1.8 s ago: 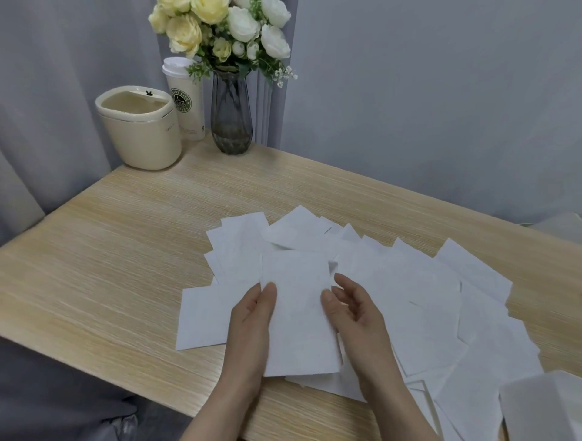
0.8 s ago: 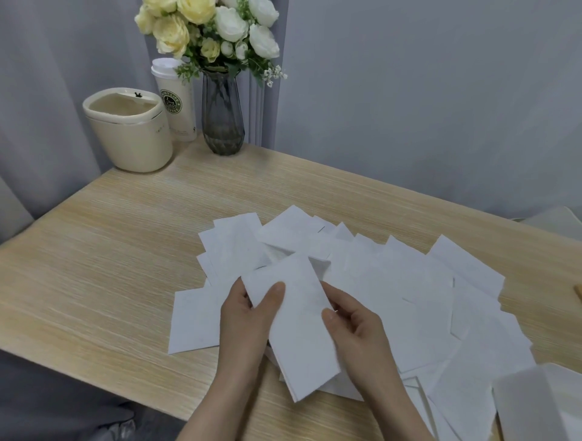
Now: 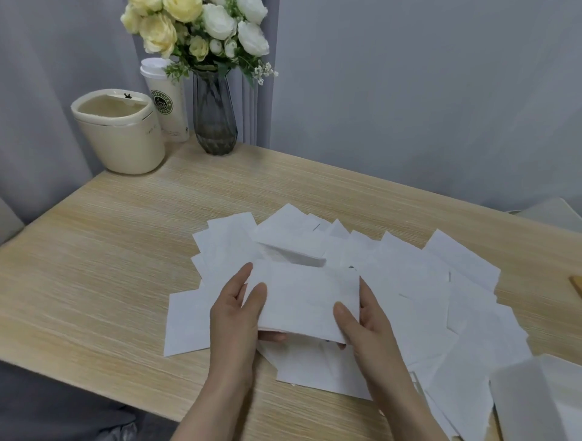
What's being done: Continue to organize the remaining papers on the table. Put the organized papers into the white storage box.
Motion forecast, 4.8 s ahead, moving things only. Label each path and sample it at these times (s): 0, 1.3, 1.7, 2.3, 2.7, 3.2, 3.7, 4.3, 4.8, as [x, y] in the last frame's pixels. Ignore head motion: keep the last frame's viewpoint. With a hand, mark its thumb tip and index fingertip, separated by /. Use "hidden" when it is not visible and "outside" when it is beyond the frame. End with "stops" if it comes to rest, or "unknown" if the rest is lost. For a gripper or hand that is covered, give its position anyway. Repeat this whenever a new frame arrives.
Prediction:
stack of white papers: [303, 300] [519, 364] outside outside outside outside outside stops
stack of white papers: hidden hidden hidden hidden hidden hidden hidden [492, 401] [474, 392]
left hand: [261, 282]/[252, 260] [477, 366]/[471, 325] outside outside outside/[568, 399] outside/[553, 414] outside [450, 353]/[454, 330] [463, 355]/[450, 340]
right hand: [336, 303]/[342, 264] [545, 369]/[557, 349] outside outside outside outside outside [536, 382]/[533, 356] [526, 382]/[518, 346]

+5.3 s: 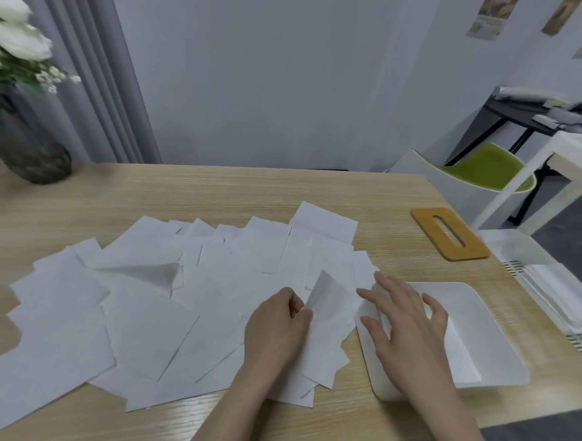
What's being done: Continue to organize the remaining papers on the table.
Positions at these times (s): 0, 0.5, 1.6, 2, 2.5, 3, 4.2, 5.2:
stack of white papers: [323, 327] [284, 312] [228, 307] [216, 306] [213, 306] [208, 307] [202, 321] [201, 321]
white paper sheet: hidden hidden hidden [288, 291] [285, 295] [281, 294] [207, 315] hidden
left hand: [303, 309]/[299, 314] [264, 302]/[260, 306] [211, 310]/[219, 297] [196, 309]/[205, 295] [195, 309]/[203, 294] [190, 311]/[197, 294] [181, 307]/[199, 303] [183, 304]/[191, 280]
right hand: [364, 314]/[353, 289] [295, 316]/[307, 270] [281, 300]/[305, 274] [244, 336]/[254, 303] [283, 299]/[307, 267] [292, 297]/[288, 273] [231, 314]/[209, 295] [226, 307]/[227, 269]

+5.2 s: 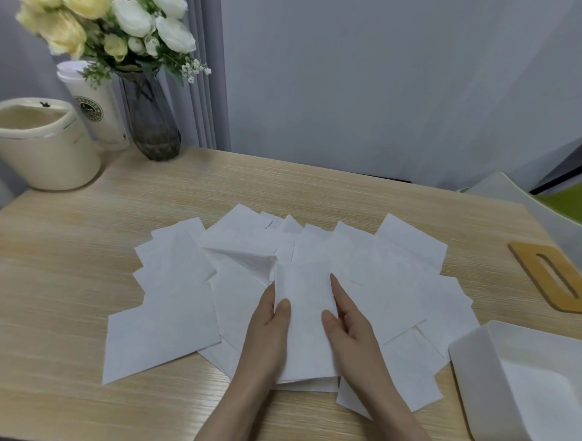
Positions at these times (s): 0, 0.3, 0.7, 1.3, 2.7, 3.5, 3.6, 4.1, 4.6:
stack of white papers: [306, 321] [288, 322] [234, 310] [245, 311] [270, 313] [298, 321] stops
folded white paper sheet: [243, 249] [243, 249] [243, 249] [296, 256] [335, 286] [364, 286] [360, 284] [299, 315] [301, 317]
left hand: [286, 299]/[295, 278] [270, 306]/[266, 283] [214, 299]/[206, 278] [222, 298]/[218, 279] [246, 300]/[248, 282] [269, 309]/[280, 293] [268, 309]/[281, 293] [265, 293]/[282, 290] [276, 310]/[280, 292]
right hand: [325, 311]/[328, 273] [310, 309]/[310, 273] [264, 267]/[265, 240] [331, 267]/[311, 247] [364, 279]/[355, 285] [391, 293]/[387, 290] [384, 292]/[381, 290] [324, 314]/[319, 316] [327, 315]/[325, 306]

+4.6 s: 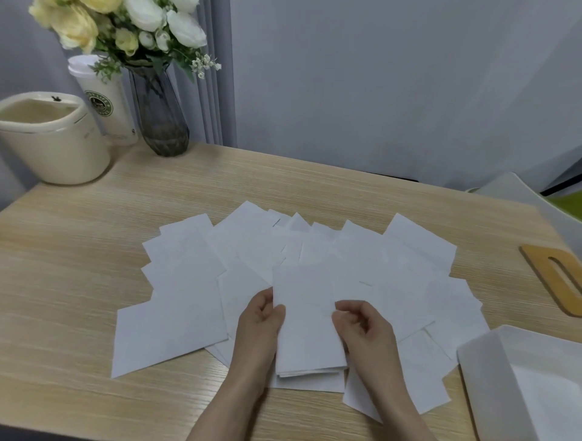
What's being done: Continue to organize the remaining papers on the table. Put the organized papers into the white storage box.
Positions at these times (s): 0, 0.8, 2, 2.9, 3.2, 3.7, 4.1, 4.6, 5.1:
stack of white papers: [308, 319] [298, 308] [346, 292] [543, 358] outside outside outside [577, 423] [577, 422]
left hand: [283, 309]/[288, 291] [285, 285]/[272, 265] [305, 287]/[289, 254] [496, 352]/[500, 315] [562, 390]/[557, 352] [568, 408]/[546, 398] [561, 405]/[530, 405] outside/[508, 391] [579, 407]/[514, 393]
right hand: [335, 315]/[333, 306] [323, 318]/[344, 278] [377, 307]/[408, 262] outside outside outside outside outside outside

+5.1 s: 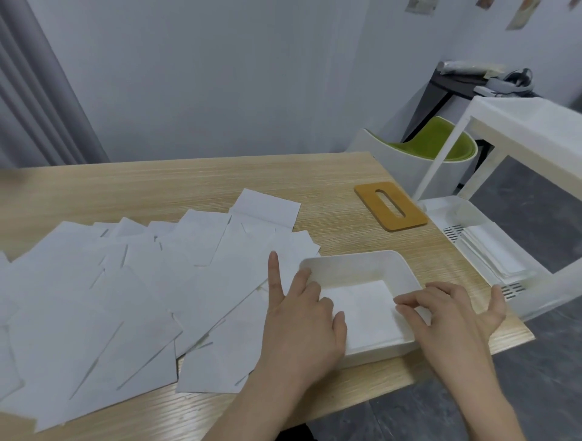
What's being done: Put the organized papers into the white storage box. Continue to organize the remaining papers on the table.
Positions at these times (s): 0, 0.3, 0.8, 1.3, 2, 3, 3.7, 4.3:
stack of white papers: [62, 338] [62, 338] [62, 338] [62, 338] [62, 338] [86, 313] [66, 335] [76, 340]
white paper sheet: hidden hidden hidden hidden hidden hidden [111, 320] [131, 319]
left hand: [340, 305]/[325, 313] [317, 299]/[324, 277] [194, 303]/[202, 279] [62, 331]/[71, 306] outside outside [30, 345]/[35, 321] [46, 351]/[48, 326]
right hand: [397, 306]/[393, 307] [376, 303]/[374, 294] [260, 293]/[253, 278] [168, 306]/[162, 292] [68, 332]/[76, 297] [110, 297]/[106, 306] [108, 319]/[98, 317] [128, 311]/[136, 288]

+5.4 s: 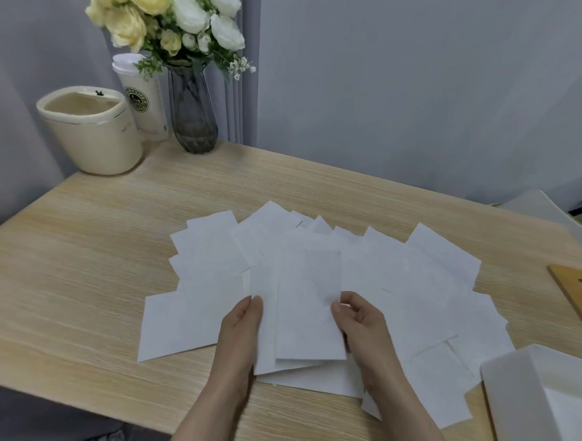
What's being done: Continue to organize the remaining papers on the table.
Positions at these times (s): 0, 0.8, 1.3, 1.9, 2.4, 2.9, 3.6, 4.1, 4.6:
stack of white papers: [267, 320] [292, 320] [302, 323] [313, 318] [318, 319] [316, 320] [313, 321] [314, 323] [307, 325]
white paper sheet: [309, 305] [291, 315] hidden hidden hidden hidden hidden hidden hidden
white paper sheet: [411, 320] [411, 320] [411, 320] [411, 320] [418, 324] [422, 323] [417, 325] [435, 324] [371, 325]
left hand: [259, 297]/[277, 305] [265, 296]/[283, 298] [288, 300]/[290, 279] [299, 312]/[301, 286] [311, 311]/[309, 290] [306, 314]/[308, 294] [293, 307]/[305, 297] [296, 310]/[310, 302] [296, 306]/[316, 298]
right hand: [332, 306]/[321, 305] [312, 311]/[301, 309] [316, 314]/[319, 279] [397, 316]/[408, 292] [415, 326]/[453, 302] [423, 333]/[480, 319] [414, 335]/[422, 339] [448, 339]/[437, 332] [383, 325]/[374, 328]

